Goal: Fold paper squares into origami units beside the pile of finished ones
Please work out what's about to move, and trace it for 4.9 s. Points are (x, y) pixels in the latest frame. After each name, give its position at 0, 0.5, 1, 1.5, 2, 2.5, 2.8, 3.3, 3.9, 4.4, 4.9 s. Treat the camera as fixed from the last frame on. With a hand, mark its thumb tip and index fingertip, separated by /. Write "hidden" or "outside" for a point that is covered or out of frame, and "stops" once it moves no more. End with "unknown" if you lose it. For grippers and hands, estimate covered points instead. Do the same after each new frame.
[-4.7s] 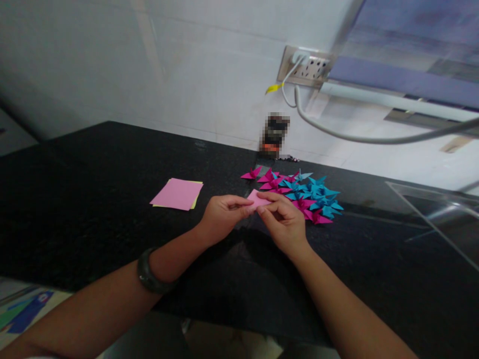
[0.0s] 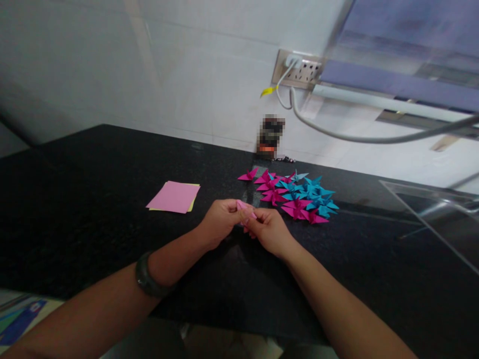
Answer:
light pink folded origami paper: (246, 211) (252, 209) (252, 209) (254, 205) (254, 217) (251, 211) (250, 213) (249, 220) (246, 222) (248, 211) (252, 220)
left hand: (254, 210)/(253, 212) (249, 208)/(247, 216) (256, 219)/(250, 230) (259, 217)/(256, 228) (264, 224)/(261, 233) (256, 211)/(257, 221) (253, 208)/(253, 215) (251, 210)/(253, 215) (249, 206)/(246, 218) (252, 209)/(246, 224) (251, 217)/(247, 229)
right hand: (242, 217)/(247, 230) (252, 212)/(252, 216) (254, 216)/(256, 214) (254, 211)/(257, 218) (253, 208)/(256, 215) (256, 210)/(251, 208) (256, 213)/(252, 203) (259, 215)/(247, 213) (251, 213)/(252, 215) (253, 210)/(254, 216) (252, 217)/(251, 217)

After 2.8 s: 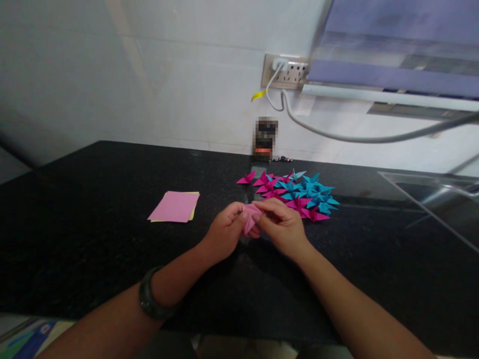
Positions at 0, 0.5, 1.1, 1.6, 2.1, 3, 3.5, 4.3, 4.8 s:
light pink folded origami paper: (251, 216) (250, 223) (248, 226) (248, 215) (253, 223) (249, 214) (250, 218) stops
left hand: (253, 211)/(254, 218) (252, 213)/(253, 218) (249, 210)/(247, 222) (252, 212)/(248, 228) (252, 220)/(250, 233) (249, 212)/(247, 226) (251, 215)/(244, 231) (252, 214)/(250, 213) (250, 216)/(246, 213)
right hand: (256, 216)/(251, 206) (259, 218)/(248, 217) (252, 216)/(253, 218) (254, 213)/(255, 219) (253, 220)/(252, 220) (253, 213)/(256, 226) (254, 218)/(249, 211) (251, 213)/(253, 217) (251, 217)/(251, 211)

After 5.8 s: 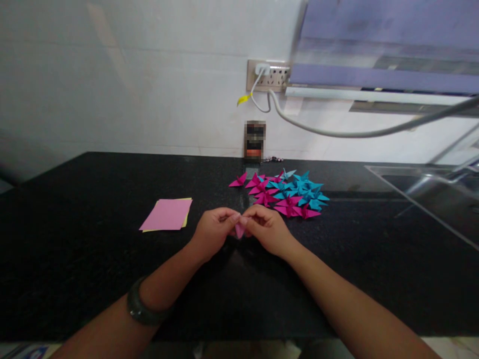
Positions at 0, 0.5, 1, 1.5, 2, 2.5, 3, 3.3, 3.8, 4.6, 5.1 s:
light pink folded origami paper: (239, 226) (240, 226) (242, 225) (241, 224) (241, 218) (237, 219) (237, 218) (239, 212) (241, 213) (242, 209) (244, 209)
left hand: (242, 215)/(243, 222) (239, 218)/(240, 228) (240, 217)/(241, 223) (240, 213)/(239, 218) (243, 219)/(241, 222) (237, 209)/(240, 215) (244, 217)/(245, 210) (243, 220)/(241, 199) (236, 211)/(242, 204) (244, 216)/(246, 208) (245, 218)/(248, 206)
right hand: (243, 221)/(243, 221) (241, 221)/(244, 225) (245, 217)/(246, 224) (246, 213)/(247, 222) (247, 216)/(244, 207) (238, 229)/(241, 214) (242, 221)/(242, 217) (245, 218)/(245, 215) (249, 215)/(251, 219) (251, 210)/(252, 212) (249, 210)/(255, 208)

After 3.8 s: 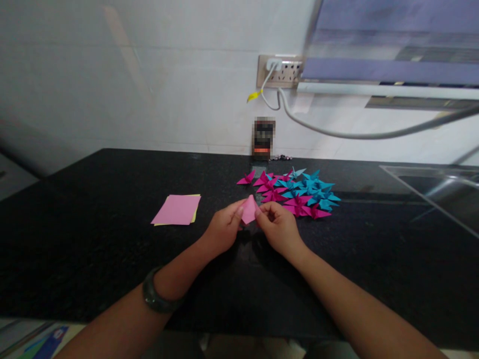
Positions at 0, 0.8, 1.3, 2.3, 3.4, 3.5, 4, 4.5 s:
left hand: (244, 209)/(250, 201) (252, 214)/(254, 206) (253, 216)/(256, 203) (250, 214)/(255, 208) (249, 209)/(256, 210) (248, 209)/(256, 209) (248, 209)/(256, 210) (253, 218)/(254, 211)
right hand: (257, 212)/(258, 216) (259, 208)/(260, 210) (257, 208)/(264, 206) (261, 200)/(254, 212) (251, 211)/(252, 217) (251, 211)/(252, 217) (252, 211)/(251, 218) (254, 216)/(249, 221)

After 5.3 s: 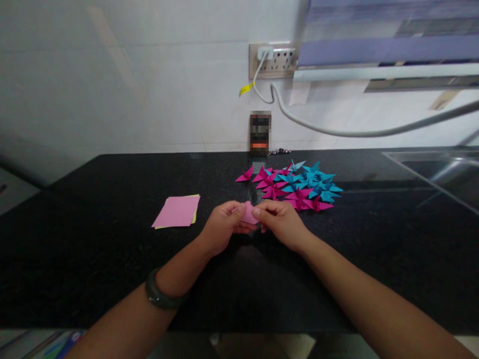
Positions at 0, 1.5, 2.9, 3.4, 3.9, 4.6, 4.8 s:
left hand: (248, 205)/(248, 214) (245, 203)/(247, 216) (250, 209)/(255, 208) (247, 205)/(254, 209) (246, 206)/(257, 207) (248, 205)/(252, 209) (245, 202)/(249, 205)
right hand: (253, 211)/(255, 220) (252, 223)/(244, 218) (250, 221)/(242, 220) (250, 221)/(250, 226) (255, 211)/(257, 212) (249, 219)/(250, 208) (247, 228)/(247, 206)

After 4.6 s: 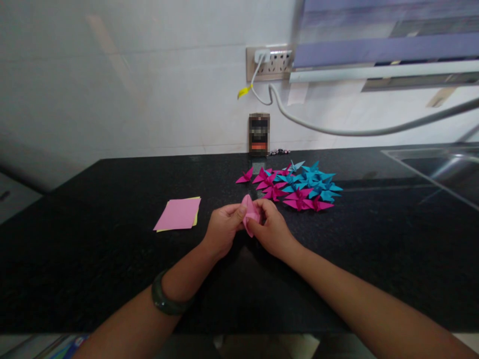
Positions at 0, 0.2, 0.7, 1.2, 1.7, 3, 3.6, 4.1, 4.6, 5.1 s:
left hand: (248, 207)/(253, 211) (245, 204)/(250, 207) (248, 205)/(258, 213) (252, 210)/(255, 213) (256, 214)/(256, 216) (242, 209)/(243, 211) (239, 208)/(238, 213) (246, 212)/(245, 220) (242, 209)/(242, 215) (248, 211)/(248, 216)
right hand: (249, 220)/(250, 209) (248, 230)/(247, 207) (255, 208)/(256, 213) (252, 220)/(252, 215) (254, 211)/(254, 217) (250, 215)/(254, 226) (254, 225)/(249, 227) (247, 223)/(249, 230) (246, 222)/(255, 235) (251, 212)/(256, 214)

